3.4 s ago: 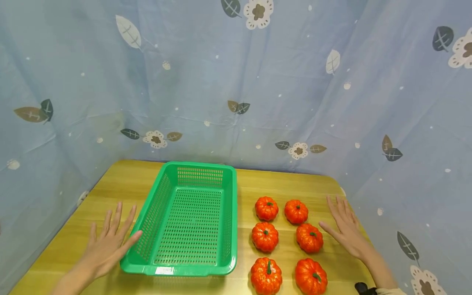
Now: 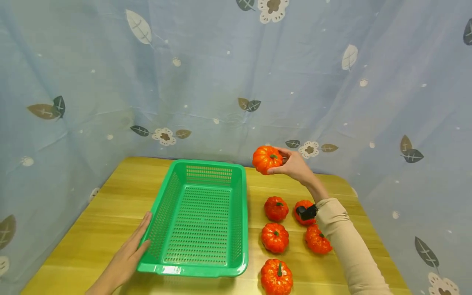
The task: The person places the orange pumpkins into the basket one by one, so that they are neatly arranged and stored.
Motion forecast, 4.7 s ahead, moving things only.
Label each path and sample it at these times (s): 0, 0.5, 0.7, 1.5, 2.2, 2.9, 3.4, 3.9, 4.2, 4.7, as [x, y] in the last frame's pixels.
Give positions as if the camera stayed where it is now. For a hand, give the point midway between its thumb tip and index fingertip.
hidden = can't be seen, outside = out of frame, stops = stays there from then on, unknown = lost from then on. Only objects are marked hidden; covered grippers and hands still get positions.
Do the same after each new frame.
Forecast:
small orange pumpkin: [267, 160] [225, 141] [209, 137] [189, 178] [190, 191] stops
right hand: [266, 160] [223, 141] [207, 137] [188, 181] [187, 189] [188, 189] [187, 192] [191, 190] [194, 178] [197, 175]

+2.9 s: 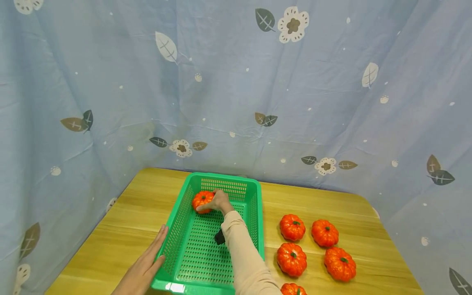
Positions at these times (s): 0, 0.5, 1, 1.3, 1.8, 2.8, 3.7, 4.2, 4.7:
right hand: [203, 201] [202, 204] [206, 202] [210, 190] [213, 188] [270, 188] [360, 228] [356, 257] [349, 261]

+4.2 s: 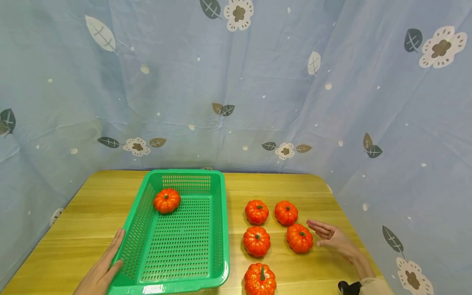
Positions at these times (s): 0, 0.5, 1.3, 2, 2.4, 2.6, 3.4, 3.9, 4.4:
small orange pumpkin: [299, 238] [299, 238] [299, 235] [282, 190] [245, 162] [228, 159] [197, 187] [197, 204] [195, 205]
right hand: [311, 232] [306, 236] [302, 234] [284, 190] [246, 163] [229, 159] [195, 187] [196, 206] [194, 206]

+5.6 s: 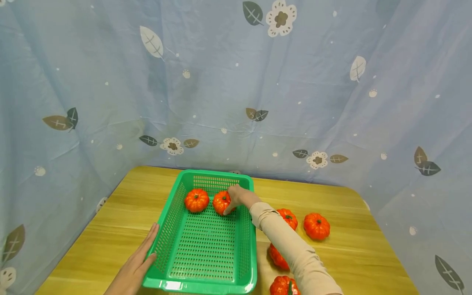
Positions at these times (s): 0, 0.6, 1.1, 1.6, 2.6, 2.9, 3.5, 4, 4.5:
right hand: [224, 208] [224, 193] [260, 202] [299, 235] [314, 255] [329, 229] [321, 223] [315, 224] [316, 221]

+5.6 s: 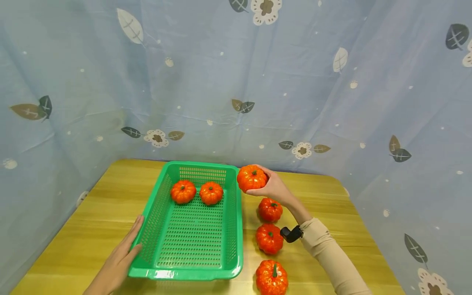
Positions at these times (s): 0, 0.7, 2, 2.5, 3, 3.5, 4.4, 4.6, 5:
small orange pumpkin: [251, 179] [191, 177] [174, 224] [175, 221] [176, 215] stops
right hand: [245, 180] [183, 179] [170, 230] [173, 223] [174, 219] [174, 220] [176, 217] [177, 211] [212, 192]

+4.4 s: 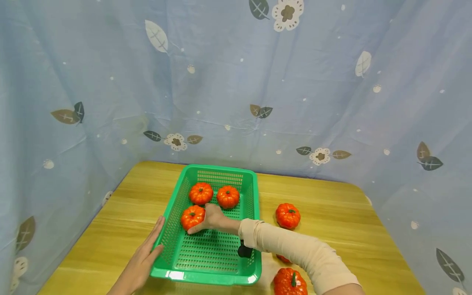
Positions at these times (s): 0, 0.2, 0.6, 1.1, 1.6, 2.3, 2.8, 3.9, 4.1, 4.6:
orange pumpkin with long green stem: [290, 283] [290, 283] [290, 283] [290, 283] [290, 283] [290, 283] [290, 286] [290, 216] [278, 203] [239, 199]
right hand: [194, 219] [196, 213] [231, 195] [304, 210] [308, 265] [293, 286] [290, 284] [290, 216] [278, 204] [238, 199]

